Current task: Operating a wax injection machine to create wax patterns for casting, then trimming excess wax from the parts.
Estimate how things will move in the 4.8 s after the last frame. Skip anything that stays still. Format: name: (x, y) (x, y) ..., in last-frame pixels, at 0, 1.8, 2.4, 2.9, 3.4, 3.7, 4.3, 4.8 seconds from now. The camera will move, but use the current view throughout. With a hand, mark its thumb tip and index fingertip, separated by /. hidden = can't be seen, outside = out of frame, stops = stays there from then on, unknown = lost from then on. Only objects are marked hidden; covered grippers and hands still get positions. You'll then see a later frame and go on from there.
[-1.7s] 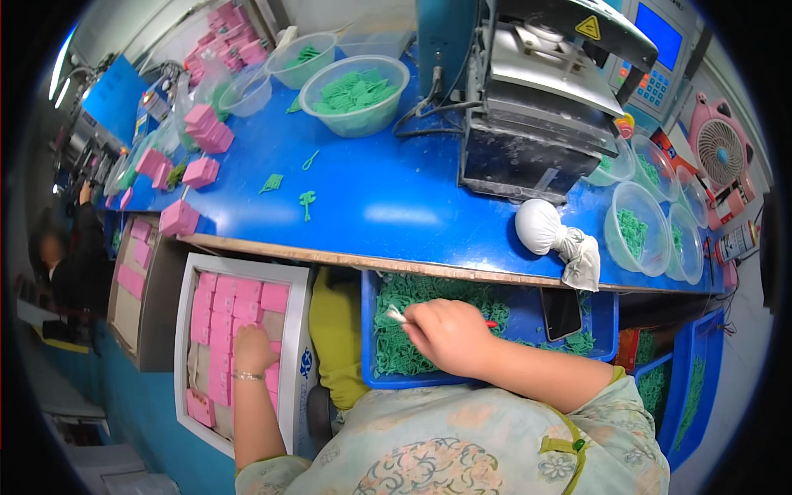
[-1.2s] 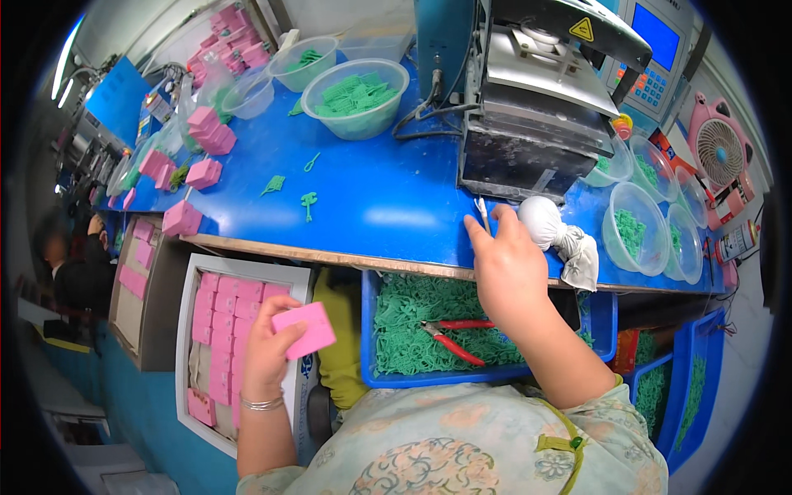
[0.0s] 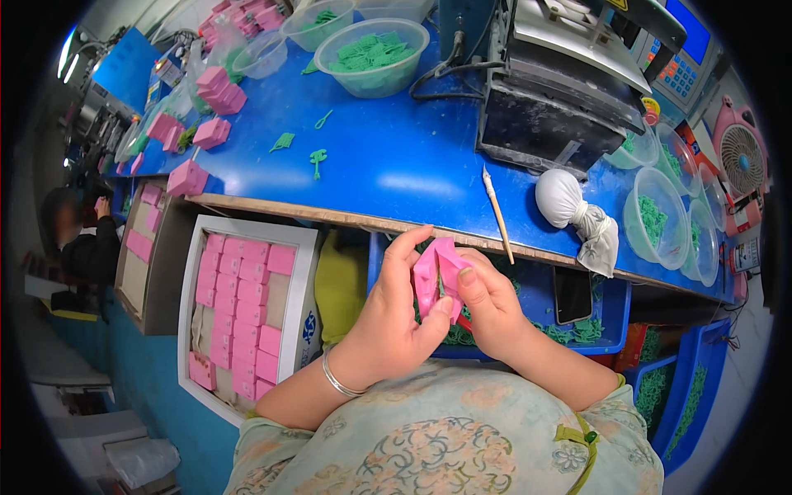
pink rubber mold: (439, 280) (435, 215) (432, 179) stops
green wax lattice pattern: hidden (380, 278) (364, 261) (390, 280) (388, 285) (411, 278) (450, 286) (427, 304)
red-handled cutters: (464, 322) (464, 322) (454, 304) (431, 308) (443, 311) (448, 304) (452, 322) (452, 313)
left hand: (448, 311)/(427, 233) (364, 296)/(369, 284) (382, 277)/(381, 267) (404, 285)/(400, 268) (405, 289)/(401, 274) (418, 304)/(413, 290) (439, 320)/(425, 295) (430, 319)/(432, 293)
right hand: (458, 275)/(435, 267) (423, 256)/(447, 214) (465, 321)/(474, 312) (449, 311)/(434, 327) (447, 312)/(447, 332) (448, 320)/(453, 295) (459, 305)/(457, 300) (441, 323)/(443, 315)

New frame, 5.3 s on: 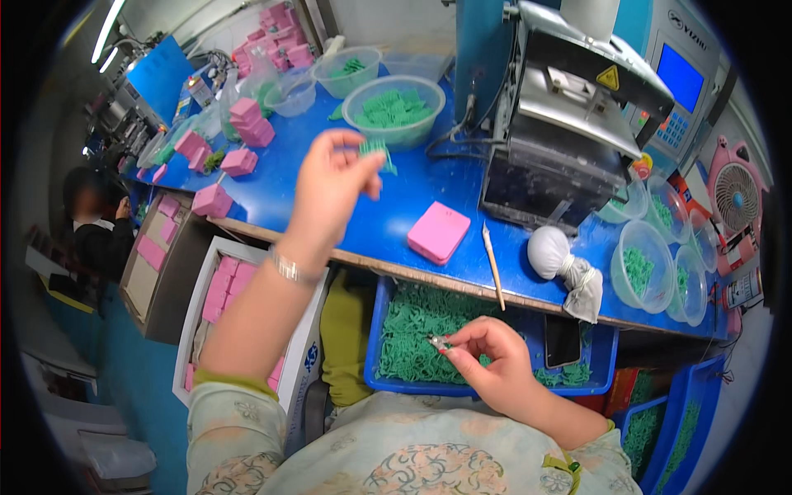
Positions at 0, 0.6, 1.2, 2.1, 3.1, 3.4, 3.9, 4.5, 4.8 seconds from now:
pink rubber mold: (438, 233) (432, 254) (480, 318) (408, 300) (476, 317) (478, 321) (489, 314) (378, 266) (493, 284)
pink rubber mold: hidden hidden (564, 113) (564, 113) (564, 113) (564, 113) (564, 113) (579, 143) (536, 295)
red-handled cutters: (445, 345) (458, 354) stops
white cloth powder bag: (563, 265) (563, 265) (563, 265) (474, 322) (562, 271) stops
clear acrylic plate: hidden (560, 146) (560, 146) (560, 146) (560, 146) (560, 146) (560, 146) (555, 213) (510, 331)
left hand: (380, 158)/(364, 140) (406, 297)/(459, 244) (487, 359)/(491, 284) (344, 257)/(418, 255) (449, 303)/(474, 290) (468, 331)/(467, 302) (473, 345)/(497, 282) (422, 298)/(366, 228) (494, 328)/(510, 232)
right hand: (448, 355)/(454, 343) (480, 344)/(484, 338) (466, 367)/(511, 323) (501, 341)/(489, 324) (490, 341)/(505, 293) (485, 331)/(506, 317) (486, 310)/(497, 297) (608, 269)/(560, 278) (528, 370)/(492, 332)

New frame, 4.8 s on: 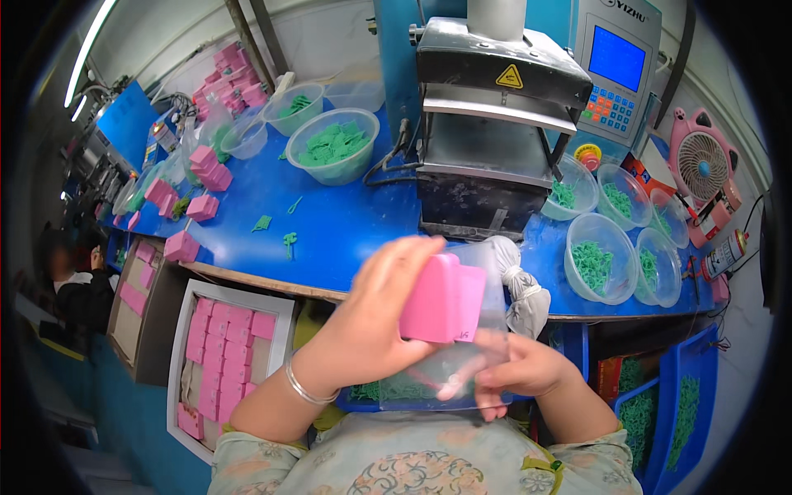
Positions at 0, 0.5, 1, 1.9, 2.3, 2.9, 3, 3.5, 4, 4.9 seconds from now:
pink rubber mold: (429, 297) (341, 236) (421, 340) (496, 146) (486, 113) hidden hidden hidden hidden hidden
pink rubber mold: (464, 303) (356, 249) (313, 235) (366, 264) (361, 270) (237, 352) (252, 354) (259, 347) stops
pink rubber mold: hidden hidden hidden hidden hidden hidden hidden hidden (257, 394) (395, 344)
wooden stick tool: (432, 278) (432, 278) (432, 278) (432, 278) (432, 278) (432, 278) (432, 278) (432, 278) (455, 293) (461, 274)
clear acrylic plate: (452, 340) (405, 345) (438, 341) (491, 213) (487, 155) hidden hidden hidden hidden hidden
left hand: (440, 338)/(437, 246) (358, 268)/(324, 212) (411, 364)/(430, 360) (387, 287)/(372, 265) (383, 291)/(348, 244) (260, 362)/(233, 348) (257, 361)/(241, 355) (266, 367)/(260, 356) (258, 406)/(248, 387) (411, 390)/(404, 324)
right hand: (482, 376)/(444, 343) (442, 384)/(410, 351) (444, 394)/(419, 370) (570, 229)/(512, 193) (553, 178)/(525, 190) (571, 179)/(550, 180) (570, 179)/(551, 180) (565, 178)/(544, 183) (465, 329)/(449, 308) (376, 386)/(407, 345)

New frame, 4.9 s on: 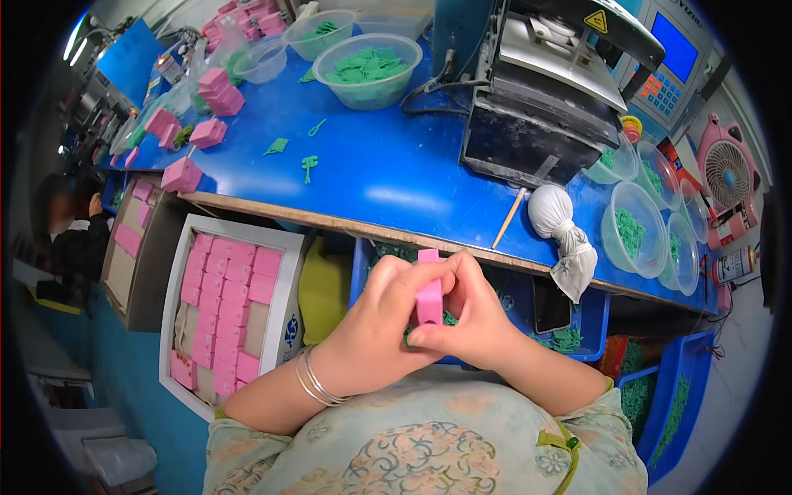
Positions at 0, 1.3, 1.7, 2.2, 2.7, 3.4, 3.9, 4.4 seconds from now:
pink rubber mold: (429, 290) (415, 280) (408, 270) (440, 216) stops
green wax lattice pattern: hidden (400, 282) (404, 296) (319, 257) (367, 287) (364, 297) (414, 304) (419, 312)
red-handled cutters: (442, 318) (442, 318) (442, 318) (435, 311) (421, 313) (438, 308) hidden hidden
left hand: (442, 344)/(451, 266) (372, 289)/(362, 242) (368, 291)/(366, 277) (330, 275)/(332, 263) (382, 288)/(375, 275) (392, 301)/(385, 285) (423, 334)/(429, 277) (420, 333)/(435, 291)
right hand: (408, 338)/(443, 292) (476, 242)/(429, 253) (429, 262)/(426, 280) (434, 331)/(445, 317) (432, 322)/(429, 332) (437, 314)/(452, 318) (430, 323)/(429, 314) (432, 328)/(434, 323)

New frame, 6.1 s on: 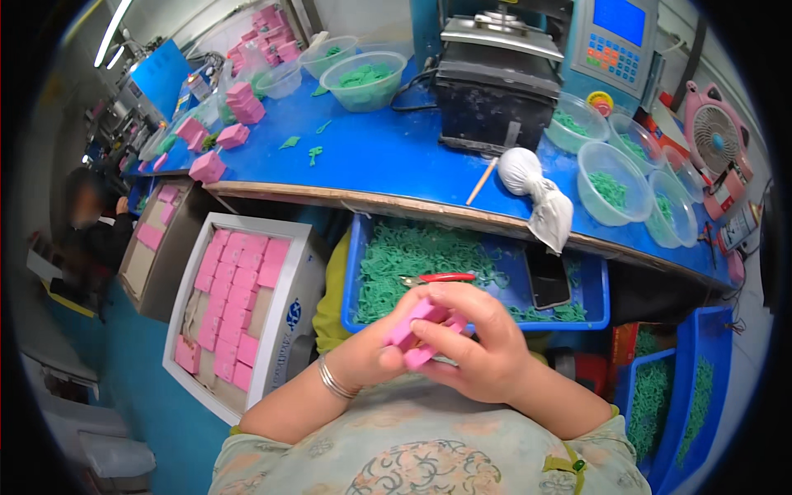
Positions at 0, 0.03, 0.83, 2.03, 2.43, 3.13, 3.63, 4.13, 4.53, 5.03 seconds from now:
pink rubber mold: hidden hidden (501, 42) (501, 42) (501, 42) (501, 42) (501, 42) (453, 184) (400, 185) (393, 173)
pink rubber mold: (423, 332) (423, 335) (418, 298) (459, 319) (489, 330) (470, 293) (373, 246) (355, 229) (393, 168) (458, 311)
white cloth powder bag: (533, 187) (533, 187) (429, 273) (536, 198) stops
clear acrylic plate: hidden hidden (501, 68) (501, 68) (501, 68) (501, 68) (501, 68) (451, 228) (412, 275) (461, 306)
left hand: (378, 354)/(449, 293) (375, 364)/(448, 298) (373, 229)/(435, 260) (455, 344)/(456, 305) (482, 365)/(480, 340) (463, 315)/(481, 251) (357, 250)/(402, 224) (389, 265)/(334, 175) (407, 201)/(383, 143) (445, 340)/(455, 321)
right hand: (423, 359)/(417, 324) (423, 363)/(419, 332) (470, 287)/(447, 261) (467, 340)/(486, 314) (502, 354)/(517, 332) (503, 264)/(466, 256) (558, 82)/(516, 103) (497, 262)/(457, 233) (451, 308)/(422, 280) (463, 366)/(445, 350)

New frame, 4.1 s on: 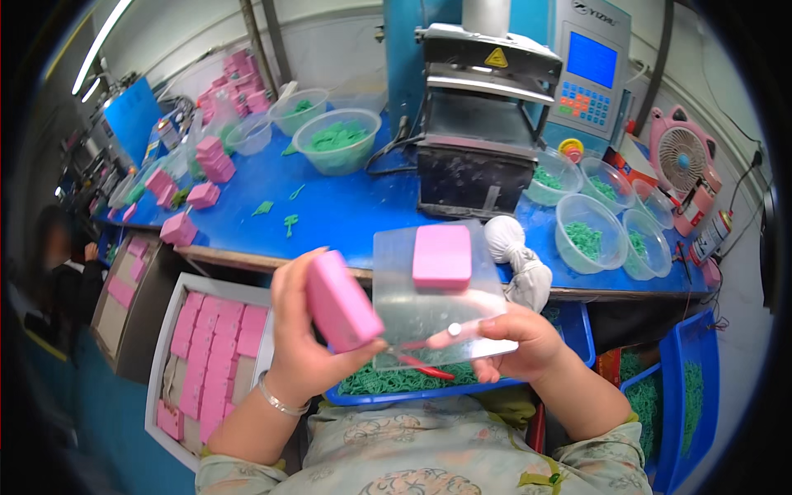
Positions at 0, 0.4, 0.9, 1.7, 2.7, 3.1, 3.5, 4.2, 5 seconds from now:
pink rubber mold: (442, 256) (382, 252) (380, 247) (386, 237) (232, 293) (240, 368) stops
pink rubber mold: (342, 301) (371, 230) (452, 374) (489, 137) hidden hidden hidden hidden hidden
pink rubber mold: hidden hidden hidden hidden hidden hidden hidden (221, 392) (421, 384)
clear acrylic plate: (439, 297) (401, 341) (451, 365) (483, 195) hidden hidden hidden hidden hidden
left hand: (384, 340)/(322, 252) (389, 267)/(361, 208) (443, 402)/(454, 386) (401, 256)/(388, 214) (262, 307)/(211, 273) (245, 372)/(227, 364) (250, 370)/(240, 369) (221, 407)/(215, 385) (420, 426)/(407, 350)
right hand: (487, 325)/(444, 299) (444, 370)/(409, 343) (459, 419)/(439, 406) (549, 217)/(498, 193) (533, 134)/(516, 148) (534, 138)/(517, 142) (526, 130)/(512, 137) (438, 335)/(439, 347) (423, 373)/(406, 370)

